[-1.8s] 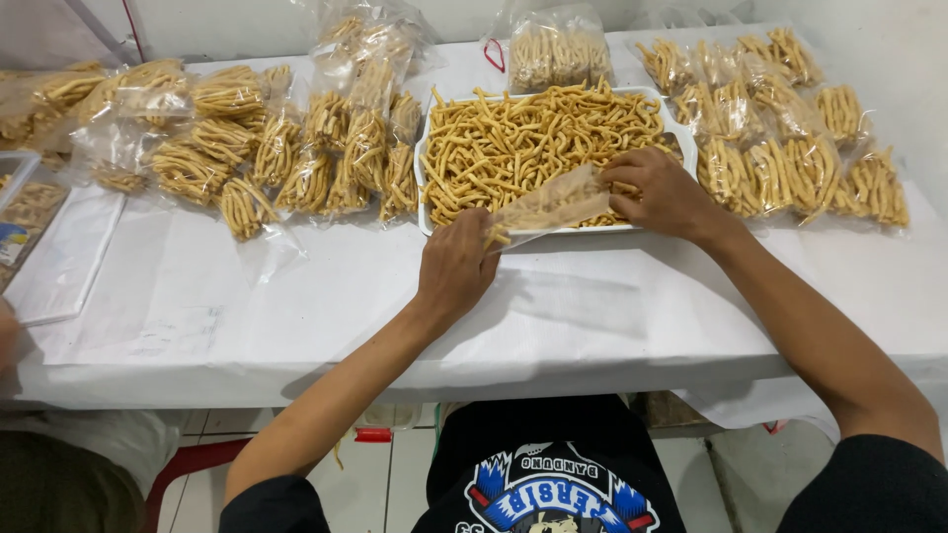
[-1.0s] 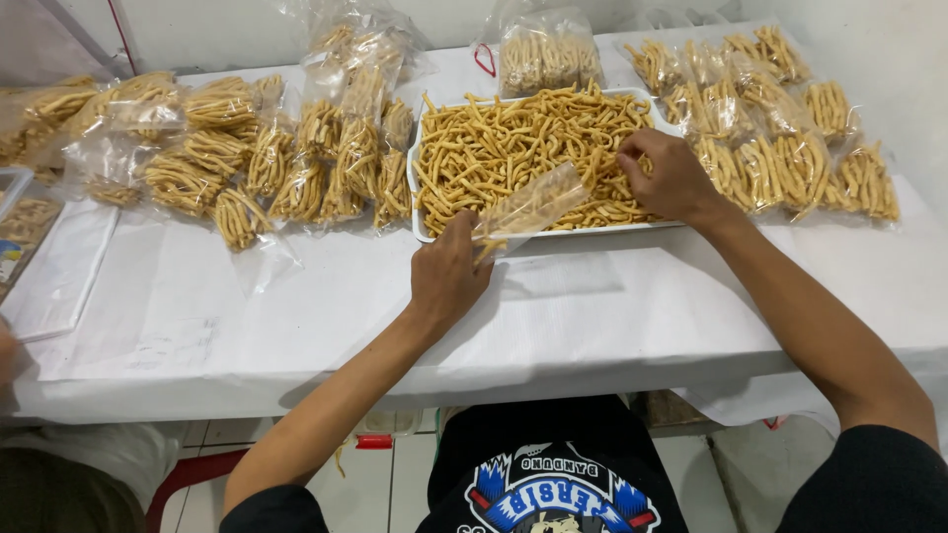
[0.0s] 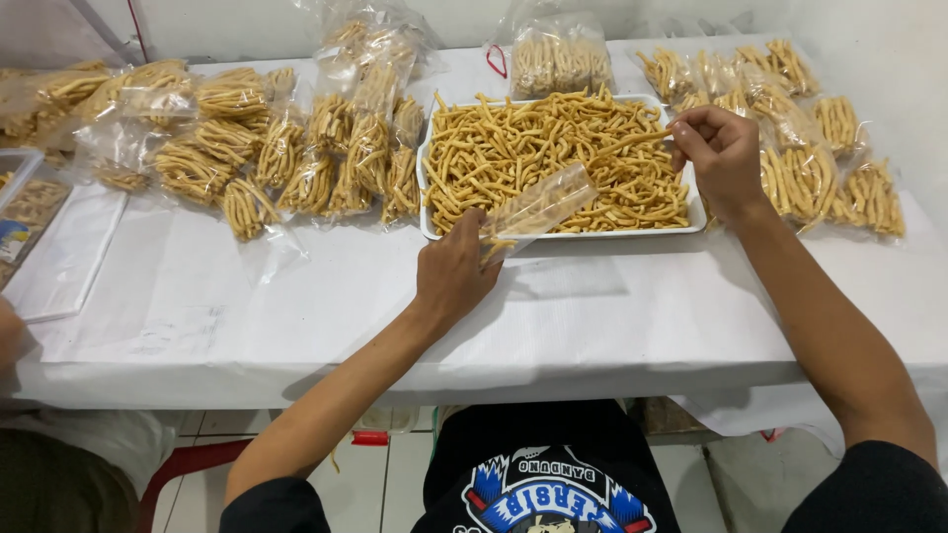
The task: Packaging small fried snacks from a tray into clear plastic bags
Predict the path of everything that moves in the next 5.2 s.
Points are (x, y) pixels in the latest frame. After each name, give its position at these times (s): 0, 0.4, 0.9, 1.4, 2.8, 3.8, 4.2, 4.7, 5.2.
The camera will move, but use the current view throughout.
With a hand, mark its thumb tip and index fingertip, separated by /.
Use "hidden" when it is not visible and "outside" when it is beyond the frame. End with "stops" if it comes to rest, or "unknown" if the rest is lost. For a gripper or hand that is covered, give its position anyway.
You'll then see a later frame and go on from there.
clear plastic bag with a few snack sticks: (536, 210) (546, 215) (552, 235) (547, 235) (557, 231) (548, 215) (545, 214) stops
long fried snack stick: (634, 141) (583, 200) (543, 234) (526, 246) hidden hidden hidden hidden hidden
left hand: (501, 255)/(482, 221) (511, 260)/(490, 226) (518, 261)/(505, 237) (521, 266)/(506, 240) (507, 258)/(499, 225) (527, 261)/(498, 228) (520, 260)/(493, 226) (510, 262)/(490, 224) (508, 259)/(487, 221)
right hand: (676, 128)/(670, 127) (617, 182)/(614, 177) (564, 230)/(566, 218) (562, 228)/(566, 225) (605, 234)/(597, 240) (637, 155)/(631, 148) (636, 165)/(632, 148) (602, 199)/(590, 181) (616, 180)/(619, 176)

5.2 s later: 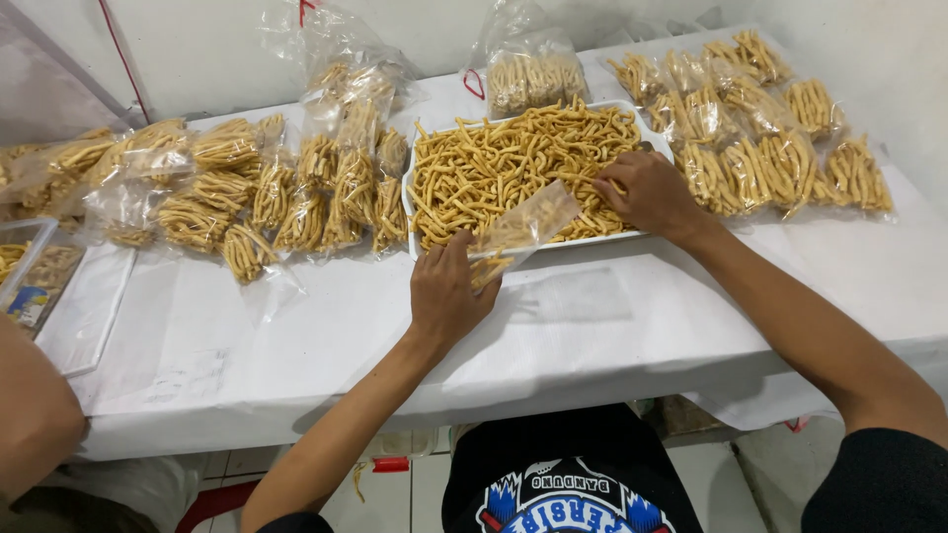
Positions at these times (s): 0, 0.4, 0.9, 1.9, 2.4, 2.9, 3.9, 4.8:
right hand: (597, 187)/(600, 182) (592, 199)/(578, 175) (591, 201)/(593, 185) (609, 202)/(599, 189) (612, 177)/(603, 163) (612, 157)/(609, 149) (611, 174)/(612, 165) (654, 125)/(664, 124)

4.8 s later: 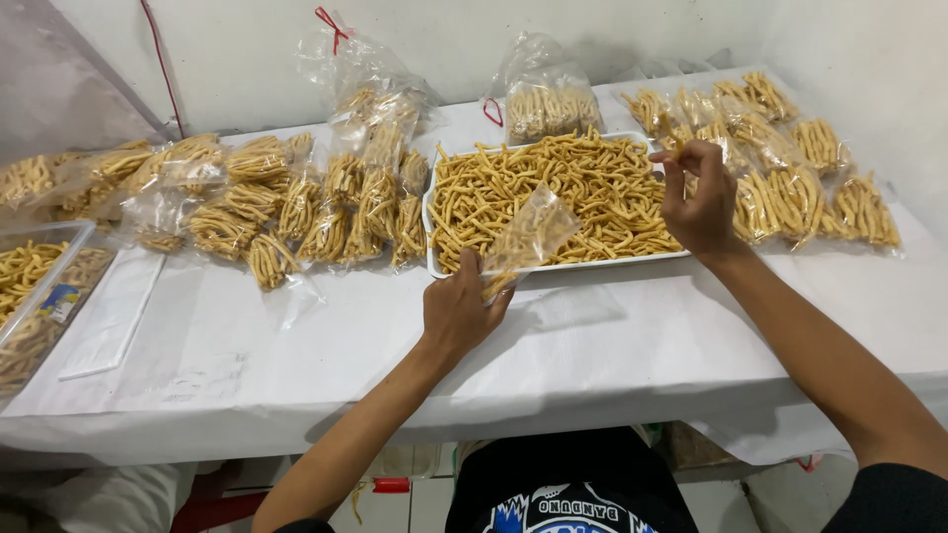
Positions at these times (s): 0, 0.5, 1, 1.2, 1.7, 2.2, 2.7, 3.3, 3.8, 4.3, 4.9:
clear plastic bag with a few snack sticks: (527, 240) (527, 245) (532, 249) (532, 249) (536, 248) (532, 248) (534, 248) (537, 249) (538, 249) (542, 255) (553, 282)
fried snack stick: hidden hidden hidden hidden hidden hidden hidden hidden (610, 182) (568, 238) (533, 273)
left hand: (516, 286)/(480, 270) (516, 292)/(479, 273) (508, 291)/(479, 268) (508, 293)/(479, 267) (513, 293)/(482, 266) (510, 293)/(481, 267) (512, 296)/(484, 267) (515, 293)/(486, 266) (510, 299)/(487, 268) (515, 300)/(492, 269) (527, 307)/(516, 284)
right hand: (666, 157)/(675, 157) (617, 206)/(627, 200) (637, 180)/(636, 176) (643, 170)/(638, 162) (602, 234)/(599, 196) (611, 210)/(614, 201) (616, 201)/(613, 190) (610, 217)/(598, 212) (623, 182)/(616, 178) (587, 239)/(585, 227) (554, 271)/(556, 267)

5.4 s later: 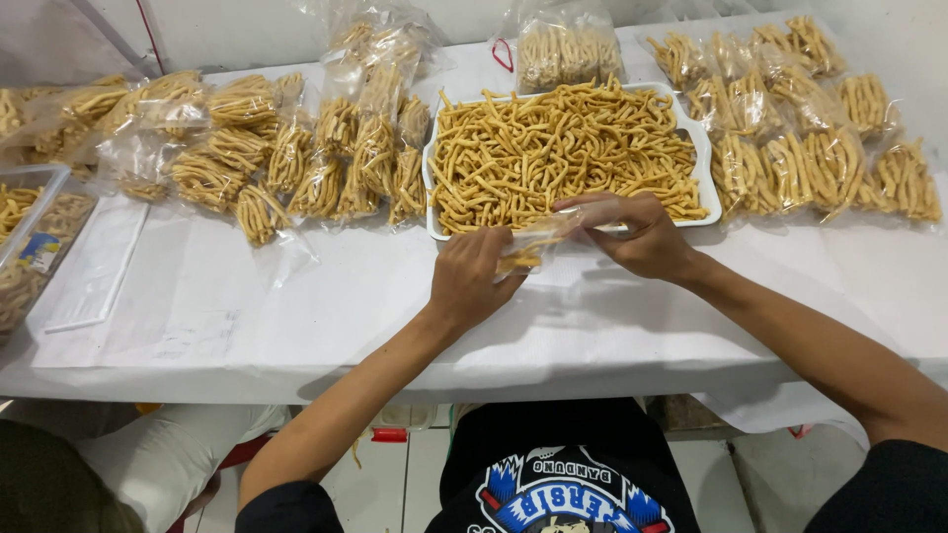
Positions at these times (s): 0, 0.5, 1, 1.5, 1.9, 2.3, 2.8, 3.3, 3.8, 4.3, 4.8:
clear plastic bag with a few snack sticks: (548, 237) (547, 248) (540, 253) (546, 219) (543, 226) (539, 237) (549, 219) (540, 273) (535, 224) (534, 215) (539, 214)
left hand: (528, 266)/(508, 242) (522, 265)/(517, 245) (521, 269)/(517, 246) (515, 253)/(497, 210) (509, 260)/(482, 207) (499, 235)/(497, 208) (492, 243)/(491, 215) (506, 278)/(506, 248) (509, 265)/(491, 230) (506, 261)/(484, 233) (505, 260)/(481, 228)
right hand: (572, 233)/(567, 230) (548, 257)/(546, 255) (557, 261)/(531, 258) (581, 219)/(573, 225) (583, 233)/(588, 252) (568, 256)/(555, 260) (636, 153)/(644, 171) (621, 186)/(619, 174) (637, 172)/(640, 161) (645, 158)/(644, 148) (655, 156)/(674, 145)

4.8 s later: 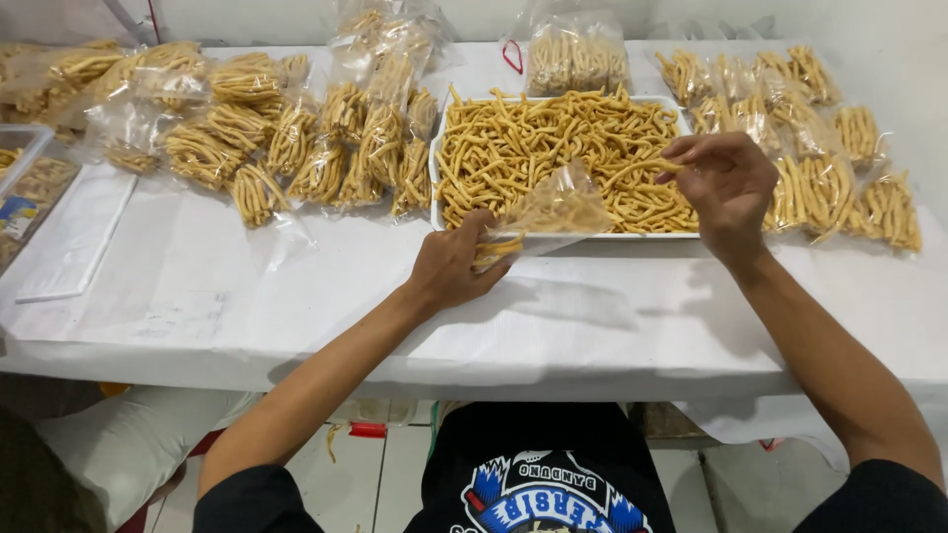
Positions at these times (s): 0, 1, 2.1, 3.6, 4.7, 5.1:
clear plastic bag with a few snack sticks: (548, 216) (536, 226) (529, 252) (535, 231) (522, 204) (526, 219)
curved fried snack stick: (649, 164) (564, 205) hidden hidden hidden hidden
left hand: (510, 259)/(489, 225) (512, 260)/(495, 226) (516, 278)/(519, 237) (505, 261)/(494, 211) (505, 243)/(479, 213) (499, 253)/(477, 224)
right hand: (671, 167)/(690, 158) (600, 199)/(599, 177) (519, 268)/(521, 262) (589, 261)/(574, 224) (609, 203)/(611, 194) (602, 225)/(599, 201)

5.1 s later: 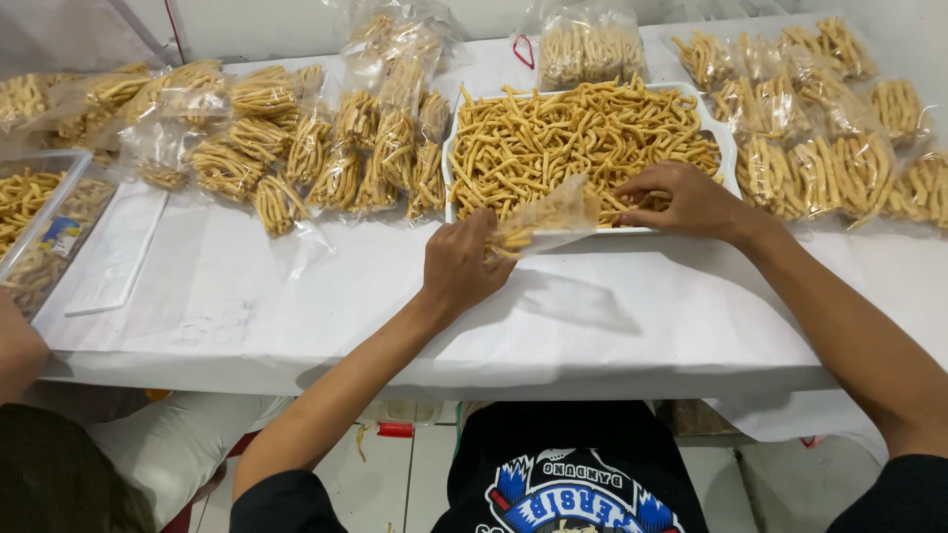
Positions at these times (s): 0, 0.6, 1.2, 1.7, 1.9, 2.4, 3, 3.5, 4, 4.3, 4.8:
clear plastic bag with a few snack sticks: (542, 219) (546, 216) (543, 219) (542, 222) (543, 221) (543, 221) (543, 221) (554, 249) (551, 240) (543, 237) (546, 222)
fried snack stick: hidden hidden hidden hidden hidden (642, 172) (569, 216) (525, 251) hidden hidden hidden
left hand: (516, 254)/(493, 226) (517, 257)/(494, 238) (519, 259)/(493, 229) (520, 259)/(493, 230) (520, 259)/(494, 229) (527, 260)/(494, 227) (529, 257)/(495, 225) (535, 270)/(515, 241) (531, 262)/(512, 235) (538, 265)/(508, 229) (513, 256)/(500, 214)
right hand: (621, 221)/(617, 197) (621, 207)/(622, 197) (667, 222)/(686, 188) (647, 169)/(648, 154) (669, 155)/(648, 138) (667, 159)/(663, 143) (595, 207)/(593, 197) (545, 244)/(549, 240) (580, 235)/(546, 247) (577, 259)/(568, 261) (595, 215)/(597, 212)

